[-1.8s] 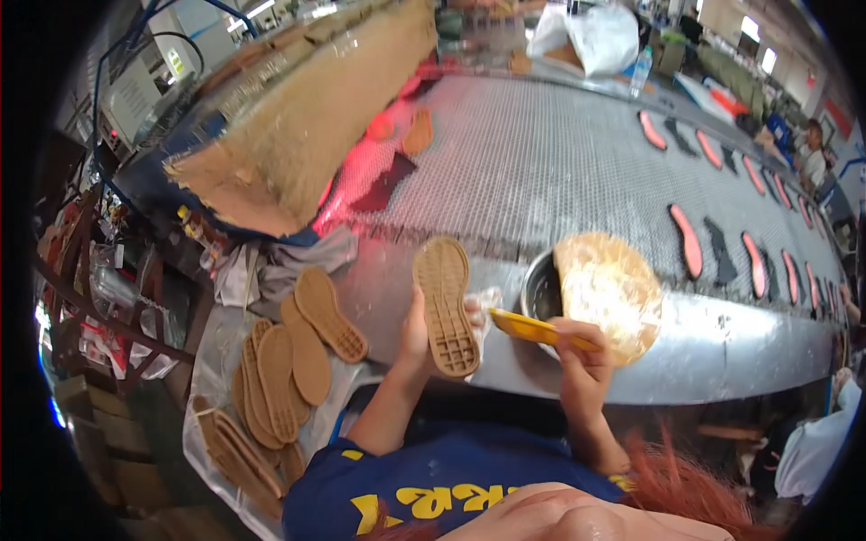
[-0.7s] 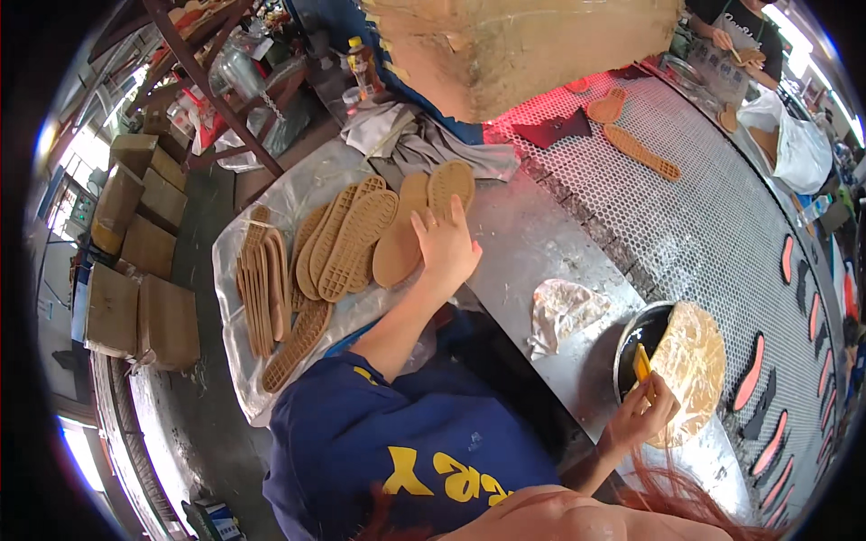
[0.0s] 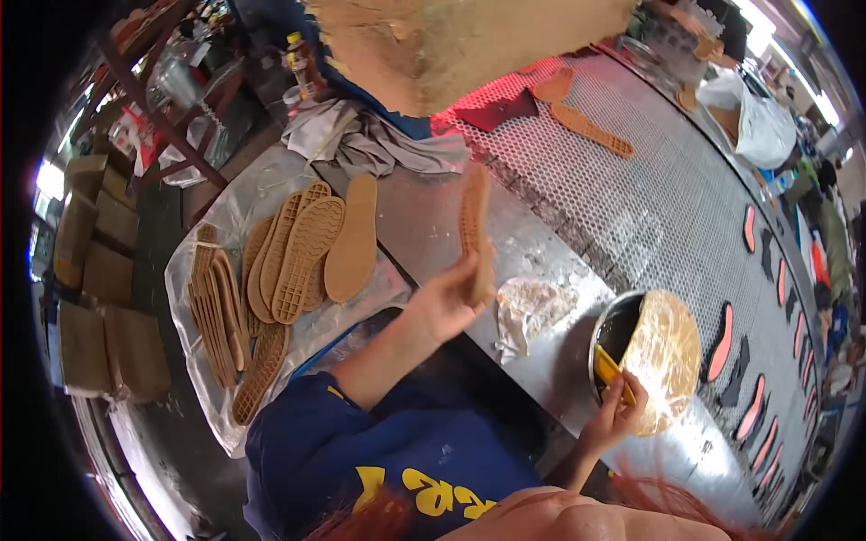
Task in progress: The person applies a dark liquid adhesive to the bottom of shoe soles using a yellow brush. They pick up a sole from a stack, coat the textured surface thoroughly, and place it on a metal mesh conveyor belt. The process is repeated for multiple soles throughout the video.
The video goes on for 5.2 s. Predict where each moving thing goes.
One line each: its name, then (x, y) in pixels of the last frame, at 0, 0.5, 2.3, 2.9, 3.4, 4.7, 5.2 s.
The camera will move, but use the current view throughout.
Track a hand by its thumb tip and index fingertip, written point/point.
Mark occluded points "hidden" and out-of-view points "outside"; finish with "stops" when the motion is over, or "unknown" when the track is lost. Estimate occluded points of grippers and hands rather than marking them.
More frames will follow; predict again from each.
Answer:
yellow brush: (613, 375) (608, 374) (609, 385) (641, 388) (615, 360) (549, 360) (510, 377)
brown rubber shoe sole: (476, 233) (512, 251) (552, 294) (551, 308) (557, 328) (562, 325) (557, 315)
left hand: (462, 251)/(487, 245) (514, 315)/(534, 285) (505, 300)/(545, 303) (472, 299)/(527, 324) (483, 342)/(543, 334) (497, 329)/(543, 327) (505, 322)/(553, 318)
right hand: (620, 380)/(625, 373) (617, 382)/(619, 373) (617, 388)/(621, 380) (654, 407)/(658, 397) (595, 395)/(611, 370) (532, 389)/(552, 375) (494, 414)/(516, 394)

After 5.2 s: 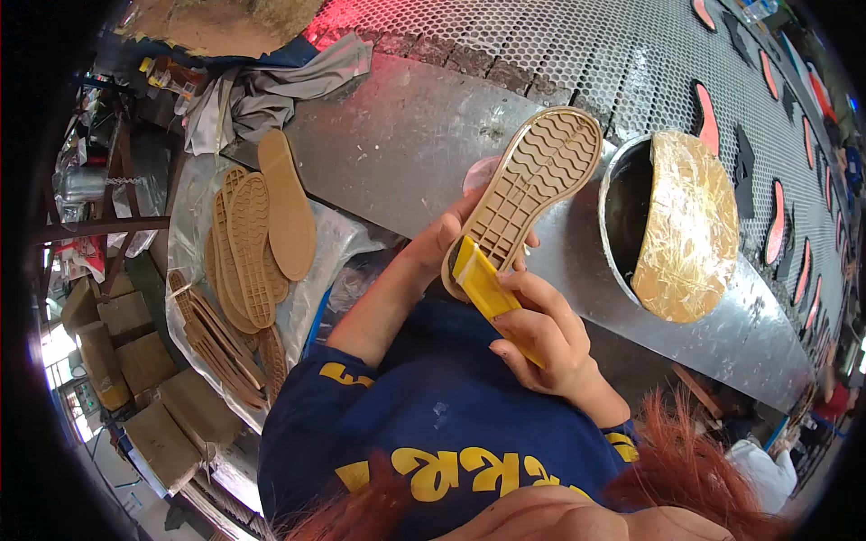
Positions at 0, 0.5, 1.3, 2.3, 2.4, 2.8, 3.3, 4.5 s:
yellow brush: (492, 293) (502, 306) (523, 267) (517, 270) (517, 270) (575, 260) (629, 247) (579, 252)
brown rubber shoe sole: (520, 197) (520, 205) (525, 208) (523, 208) (521, 208) (522, 209) (454, 199) (453, 245)
left hand: (458, 226)/(531, 192) (454, 224)/(531, 180) (447, 210)/(534, 188) (447, 201)/(536, 189) (445, 199)/(536, 189) (453, 214)/(523, 188) (502, 269)/(497, 173) (502, 291)/(460, 184)
right hand: (490, 344)/(505, 316) (513, 343)/(521, 323) (553, 253)/(552, 238) (556, 255)/(551, 240) (557, 251)/(550, 239) (631, 264)/(628, 244) (630, 247)/(633, 234) (562, 298)/(589, 273)

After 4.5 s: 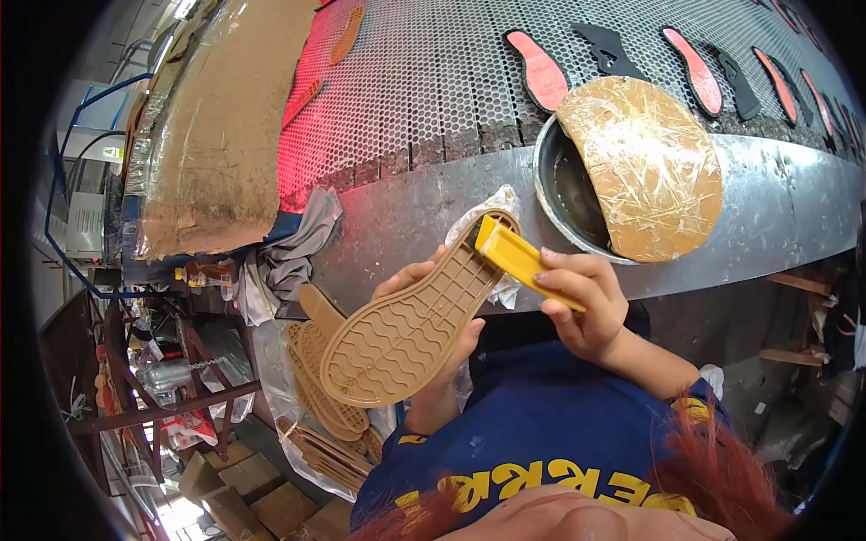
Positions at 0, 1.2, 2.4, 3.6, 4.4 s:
yellow brush: (525, 262) (410, 346) (422, 371) (510, 229) (509, 298)
brown rubber shoe sole: (422, 312) (392, 314) (348, 359) (454, 303) (450, 281)
left hand: (483, 325)/(403, 271) (498, 293)/(449, 238) (436, 317)/(459, 265) (395, 284)/(472, 242) (424, 221)/(491, 192)
right hand: (534, 306)/(544, 274) (444, 430)/(439, 379) (478, 440)/(474, 396) (527, 264)/(507, 250) (526, 290)/(518, 286)

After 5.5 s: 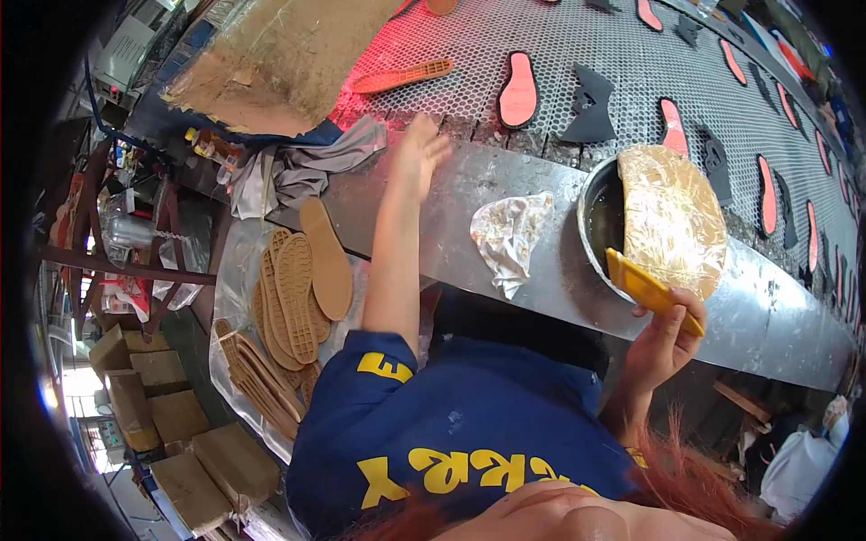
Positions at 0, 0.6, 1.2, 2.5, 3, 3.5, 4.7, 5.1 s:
yellow brush: (649, 289) (653, 265) (611, 254) (643, 242) (610, 240) (613, 239) (556, 294) (540, 325)
brown rubber shoe sole: (327, 260) (328, 249) (314, 248) (451, 215) (548, 267) (566, 288) (537, 253) (531, 237)
left hand: (418, 120)/(419, 115) (359, 295)/(331, 244) (322, 283)/(309, 246) (432, 241)/(485, 227) (476, 283)/(556, 290) (501, 306)/(569, 305) (474, 260)/(544, 264) (482, 237)/(548, 246)
right hand: (681, 311)/(677, 291) (664, 284)/(668, 264) (614, 261)/(613, 249) (679, 256)/(680, 248) (606, 326)/(614, 288) (613, 308)/(617, 280) (562, 347)/(568, 332) (546, 379)/(555, 361)

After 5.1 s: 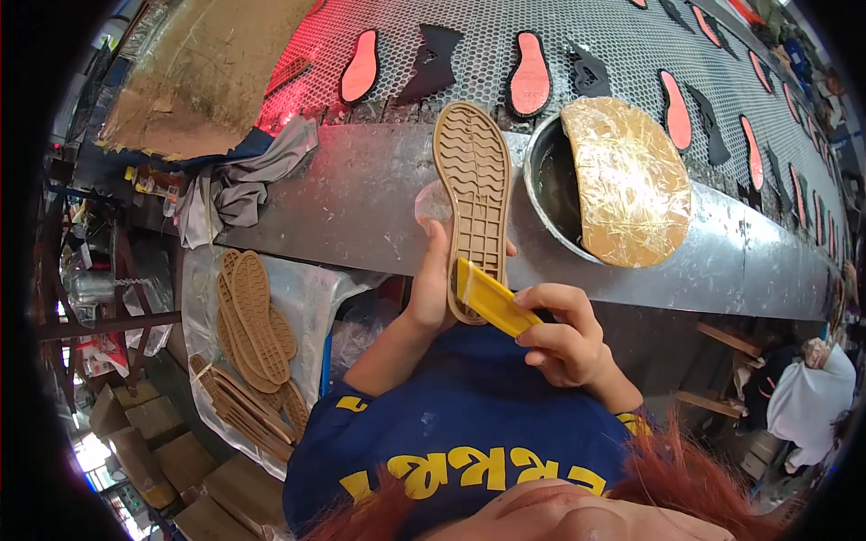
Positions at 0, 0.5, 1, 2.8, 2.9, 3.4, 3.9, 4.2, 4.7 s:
yellow brush: (498, 303) (500, 315) (514, 300) (585, 202) (592, 205) (520, 214) (427, 258) (414, 263) (400, 281)
brown rubber shoe sole: (475, 211) (481, 216) (499, 231) (379, 255) (388, 253) (405, 268) (406, 256) (409, 253) (419, 250)
left hand: (422, 220)/(495, 218) (424, 210)/(499, 213) (435, 211)/(509, 216) (429, 281)/(354, 203) (431, 282)/(351, 209) (453, 303)/(411, 206) (350, 225)/(405, 178) (439, 245)/(400, 176) (474, 275)/(419, 188)
right hand: (515, 358)/(521, 338) (543, 357)/(544, 334) (573, 283)/(560, 276) (625, 218)/(614, 206) (643, 229)/(626, 214) (553, 257)/(547, 238) (444, 338)/(458, 293) (429, 359)/(436, 308) (424, 372)/(428, 323)

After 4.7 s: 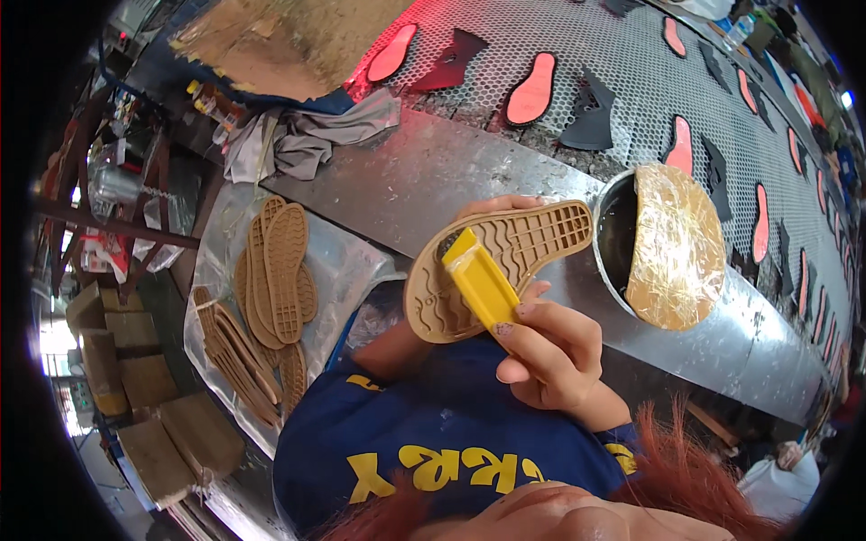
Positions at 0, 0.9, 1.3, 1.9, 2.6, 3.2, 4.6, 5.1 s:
yellow brush: (483, 284) (454, 311) (575, 270) (508, 278) (528, 265) (517, 315) (662, 261) (595, 226)
brown rubber shoe sole: (495, 260) (512, 275) (495, 238) (483, 264) (489, 257) (501, 244) outside outside
brown rubber shoe sole: (286, 272) (286, 272) (286, 272) (286, 272) (286, 272) (286, 272) (286, 272) (257, 241)
left hand: (537, 297)/(514, 203) (499, 255)/(530, 227) (494, 257)/(526, 220) (466, 215)/(536, 241) (472, 205)/(537, 217) (471, 200)/(527, 197) (415, 223)/(396, 177) (264, 246)/(234, 234)
right hand: (479, 376)/(499, 331) (491, 408)/(496, 353) (590, 320)/(616, 321) (551, 296)/(548, 284) (561, 292)/(570, 288) (551, 314)/(562, 297) (699, 291)/(703, 276) (632, 241)/(639, 226)

